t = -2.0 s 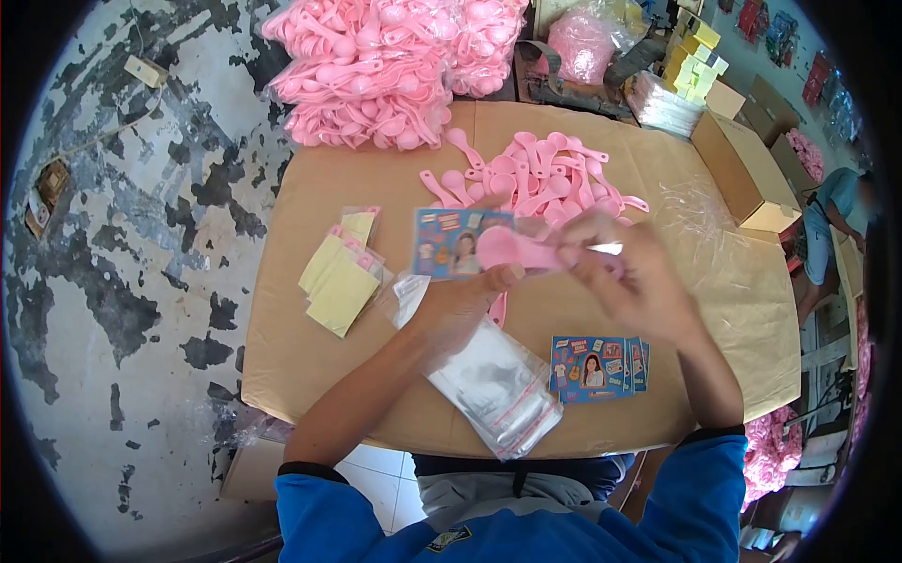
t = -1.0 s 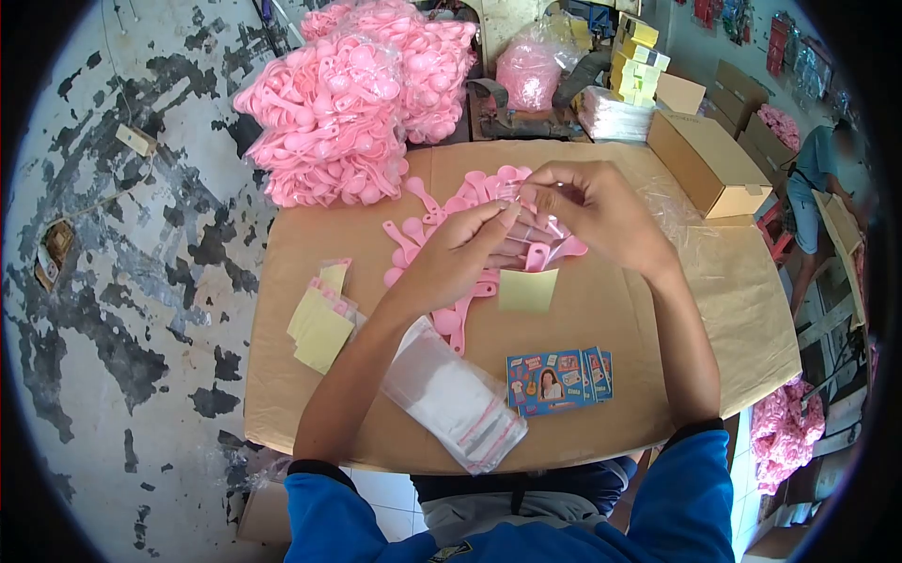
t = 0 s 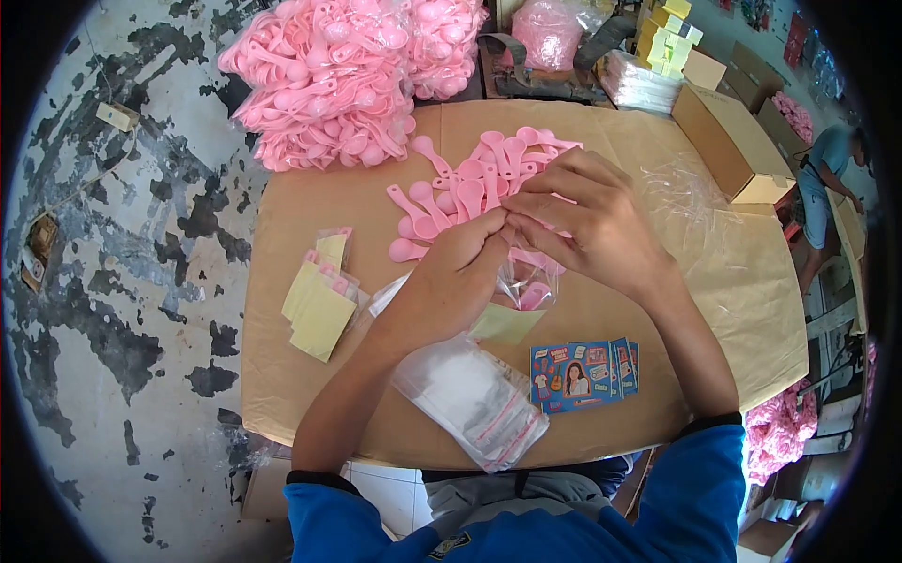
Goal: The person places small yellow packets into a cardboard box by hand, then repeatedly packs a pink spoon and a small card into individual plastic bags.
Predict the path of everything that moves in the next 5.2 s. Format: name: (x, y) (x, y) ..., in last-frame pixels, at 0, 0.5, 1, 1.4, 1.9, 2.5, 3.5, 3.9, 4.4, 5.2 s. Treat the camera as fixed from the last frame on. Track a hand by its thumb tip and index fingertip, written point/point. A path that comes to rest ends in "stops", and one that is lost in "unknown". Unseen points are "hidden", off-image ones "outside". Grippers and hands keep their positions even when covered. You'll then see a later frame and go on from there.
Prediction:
clear bag packed with pink spoon and card: (519, 293) (527, 293) (531, 266) (522, 259) (525, 267) (513, 281) (322, 346) stops
clear plastic bag: hidden hidden hidden hidden hidden hidden (483, 361) (512, 298) (458, 200) (397, 202)
blue picture card with yellow back: (569, 376) (569, 376) (569, 376) (569, 376) (569, 376) (569, 376) (569, 376) (569, 376) (563, 369) (530, 212)
left hand: (510, 232)/(533, 229) (520, 235)/(535, 232) (492, 194)/(518, 194) (486, 179)/(514, 172) (505, 203)/(522, 192) (478, 235)/(496, 237) (424, 384)/(441, 360) (486, 352)/(475, 350) (458, 188)/(467, 171) (474, 198)/(473, 177)
right hand: (525, 223)/(523, 205) (540, 205)/(546, 196) (696, 176)/(681, 155) (531, 238)/(516, 213) (540, 212)/(522, 199) (569, 232)/(555, 238) (497, 352)/(500, 347) (552, 256)/(543, 263) (581, 358)/(591, 330) (556, 222)/(548, 219)

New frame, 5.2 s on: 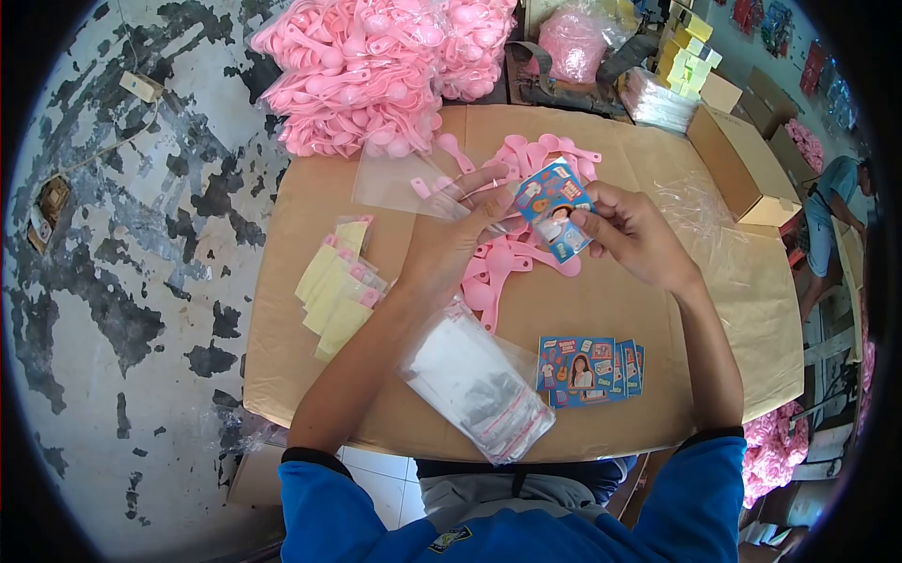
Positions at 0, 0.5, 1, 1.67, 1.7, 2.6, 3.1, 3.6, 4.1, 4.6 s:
clear plastic bag: (430, 190) (445, 184) (520, 220) (476, 186) (477, 185) (493, 196) (507, 205) (639, 224) (558, 230) (545, 257)
blue picture card with yellow back: (555, 210) (525, 215) (506, 218) (417, 184) (415, 183) (443, 191) (455, 206) (605, 225) (557, 260) (544, 283)
pink plastic spoon: hidden hidden hidden hidden hidden (595, 204) (557, 196) (656, 234) (545, 240) (540, 256)
left hand: (505, 192)/(503, 173) (522, 201)/(523, 193) (492, 179)/(529, 165) (485, 187)/(462, 147) (478, 179)/(456, 142) (504, 211)/(490, 163) (504, 199)/(498, 167) (464, 163)/(464, 148) (562, 280)/(564, 252) (531, 220)/(541, 211)
right hand: (578, 222)/(570, 219) (555, 235)/(549, 240) (544, 234)/(529, 231) (618, 203)/(606, 202) (613, 217)/(606, 208) (593, 223)/(604, 228) (600, 176)/(582, 192) (685, 209)/(687, 202) (611, 173)/(607, 157) (572, 225)/(570, 200)

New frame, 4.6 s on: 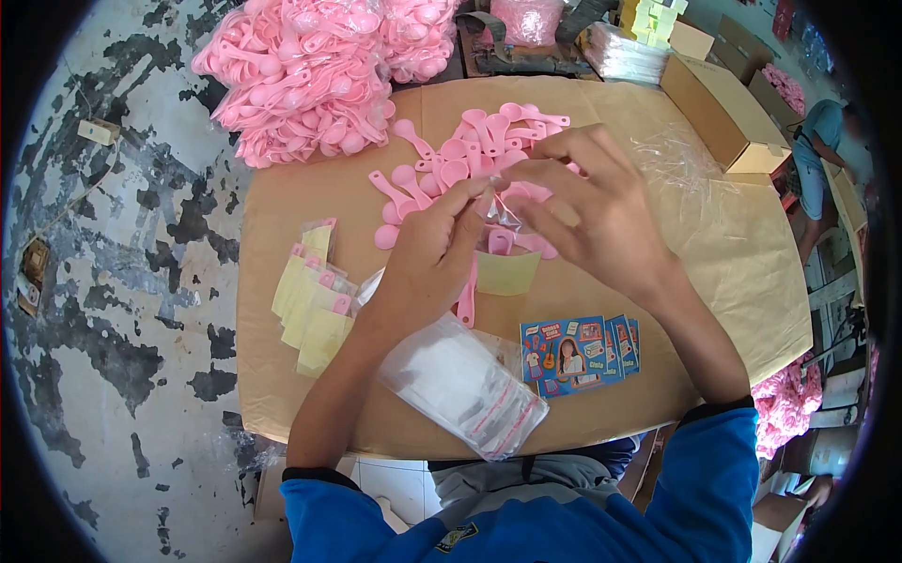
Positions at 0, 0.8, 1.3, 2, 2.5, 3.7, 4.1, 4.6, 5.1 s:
clear plastic bag: (506, 242) (517, 273) (520, 219) (504, 240) (518, 251) (466, 246) (330, 312) stops
blue picture card with yellow back: (506, 273) (508, 320) (531, 253) (504, 263) (519, 264) (464, 258) (330, 316) stops
pink plastic spoon: (500, 242) (503, 226) (504, 217) (512, 207) (513, 200) hidden (349, 271) stops
clear plastic bag: hidden hidden hidden hidden hidden hidden (482, 347) (488, 319) (498, 311)
left hand: (484, 203)/(497, 190) (497, 252)/(514, 240) (489, 201)/(491, 186) (482, 192)/(496, 185) (491, 198)/(511, 186) (459, 237)/(438, 213) (333, 234)/(335, 212) (448, 377)/(434, 382) (455, 396)/(447, 383)
right hand: (532, 202)/(524, 175) (533, 216)/(535, 201) (692, 144)/(682, 126) (518, 217)/(505, 197) (530, 194)/(514, 180) (525, 217)/(520, 197) (481, 355)/(499, 335) (502, 298)/(504, 302) (515, 294)/(519, 292)

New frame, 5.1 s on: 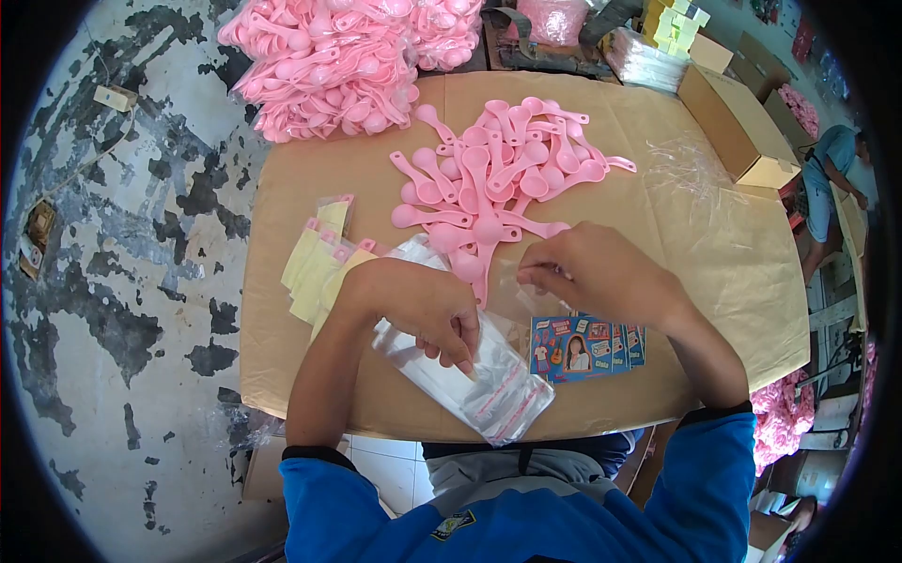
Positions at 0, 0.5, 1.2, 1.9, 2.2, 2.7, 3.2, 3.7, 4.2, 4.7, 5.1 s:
clear plastic bag: (514, 291) (469, 175) (448, 173) (462, 192) (457, 180) (488, 185) (460, 174) (486, 185) (502, 172) (515, 210) (475, 169)
blue picture card with yellow back: (571, 346) (569, 349) (589, 330) (577, 212) (529, 211) (578, 151) (535, 187) (537, 209) (509, 178) (472, 199) (425, 166)
pink plastic spoon: hidden hidden hidden hidden hidden hidden (590, 171) (590, 171) (590, 171) (590, 171) (616, 185)
left hand: (466, 374)/(457, 362) (483, 158)/(505, 156) (463, 158)/(480, 149) (479, 153)/(494, 149) (494, 164)/(512, 162) (498, 168)/(517, 164) (479, 154)/(497, 146) (502, 174)/(517, 166) (537, 201)/(545, 185) (527, 222)/(521, 177) (486, 163)/(465, 121)
right hand: (533, 274)/(536, 274) (566, 340)/(577, 310) (596, 323)/(591, 308) (581, 217)/(570, 216) (542, 217)/(528, 209) (578, 149)/(567, 145) (541, 200)/(530, 191) (542, 216)/(534, 216) (541, 214)/(531, 214) (544, 223)/(535, 213) (617, 174)/(612, 162)

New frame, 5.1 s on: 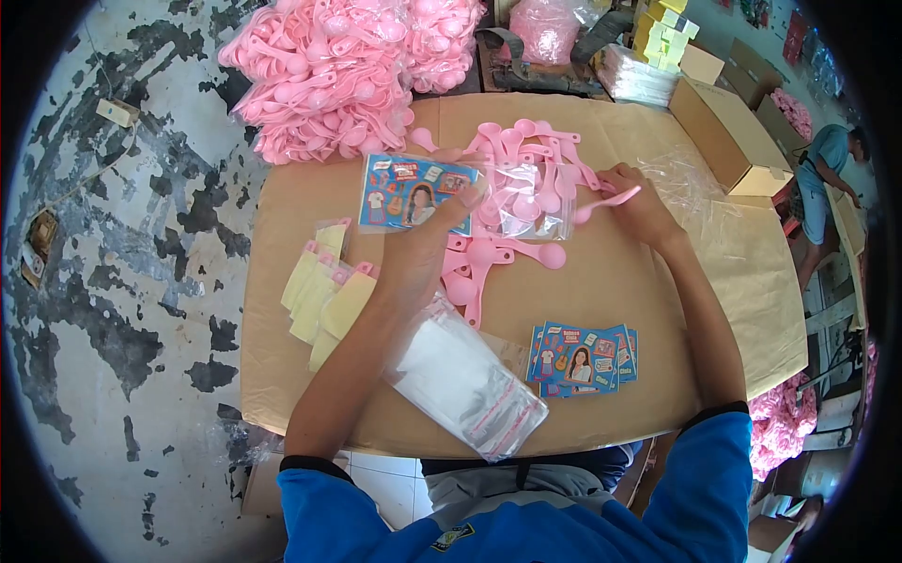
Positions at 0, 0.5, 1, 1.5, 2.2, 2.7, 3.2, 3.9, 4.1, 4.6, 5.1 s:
clear plastic bag: (465, 197) (460, 188) (532, 196) (530, 228) (534, 288) (526, 303) (507, 239) (516, 246) (517, 244) (521, 260) (515, 285)
blue picture card with yellow back: (417, 196) (408, 192) (503, 197) (526, 252) (521, 317) (507, 338) (507, 276) (514, 269) (514, 267) (520, 276) (514, 296)
pink plastic spoon: (599, 180) (592, 168) (532, 194) (509, 252) (525, 269) (519, 283) (501, 229) (520, 213) (519, 215) (512, 217) (516, 234)
pink plastic spoon: (606, 204) (583, 248) stops
left hand: (475, 191)/(456, 149) (447, 178)/(435, 144) (440, 176)/(472, 158) (553, 265)/(556, 220) (521, 234)/(527, 192) (519, 249)/(528, 211) (485, 196)/(509, 193) (499, 203)/(513, 188) (497, 207)/(511, 193) (496, 212)/(511, 196) (486, 233)/(501, 240)
right hand: (608, 193)/(602, 181) (613, 166)/(603, 172) (630, 173)/(617, 171) (569, 195)/(560, 177) (550, 218)/(552, 188) (554, 217)/(559, 202) (675, 176)/(667, 174) (528, 227)/(524, 205) (529, 228)/(520, 211) (557, 218)/(532, 204) (579, 244)/(552, 254)

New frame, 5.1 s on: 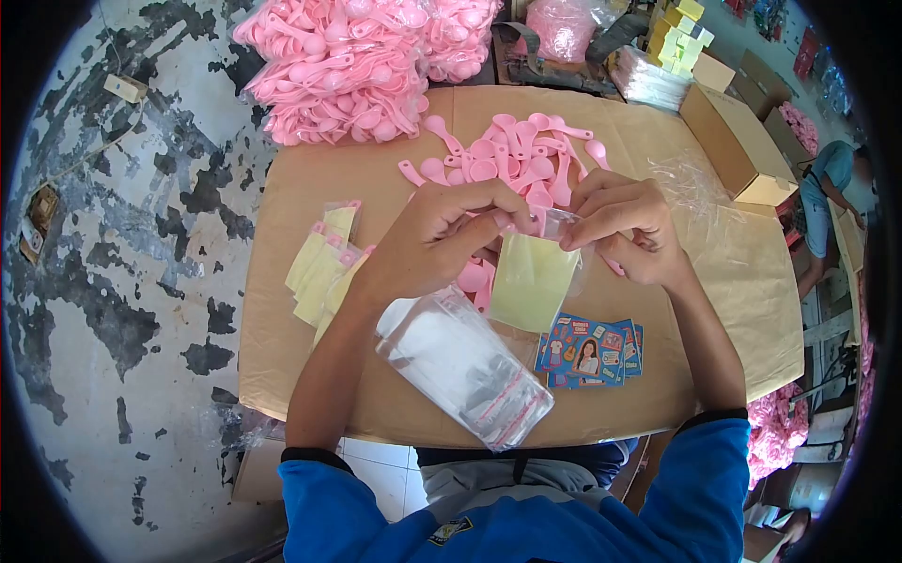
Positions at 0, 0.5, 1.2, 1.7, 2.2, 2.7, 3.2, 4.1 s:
clear bag packed with pink spoon and card: (341, 336) (341, 336) (345, 337) (323, 256) (317, 266) stops
clear plastic bag: (534, 270) (475, 229) (336, 276) (313, 205) (303, 223) stops
blue picture card with yellow back: (531, 281) (463, 241) (333, 284) (311, 217) (302, 229) stops
pink plastic spoon: (536, 221) hidden hidden (314, 184) (318, 192) stops
clear plastic bag: hidden hidden hidden hidden (493, 331) (514, 230) (463, 206) (534, 260)
blue picture card with yellow back: (586, 350) (586, 350) (586, 350) (586, 350) (586, 350) (585, 350) (598, 231) (535, 265)
bunch of yellow-backed spoon packets: (318, 263) (318, 263) (363, 290) (337, 210) (333, 219) stops
left hand: (509, 217)/(523, 225) (459, 212)/(452, 159) (358, 312)/(304, 239) (334, 228)/(300, 180) (468, 422)/(480, 403) (520, 199)/(537, 184) (492, 193)/(505, 195) (571, 268)/(574, 249)
right hand: (596, 234)/(572, 242) (535, 237)/(531, 183) (310, 262)/(331, 233) (397, 295)/(421, 264) (504, 331)/(513, 320) (592, 338)/(594, 300) (618, 235)/(612, 242) (577, 282)/(561, 266)

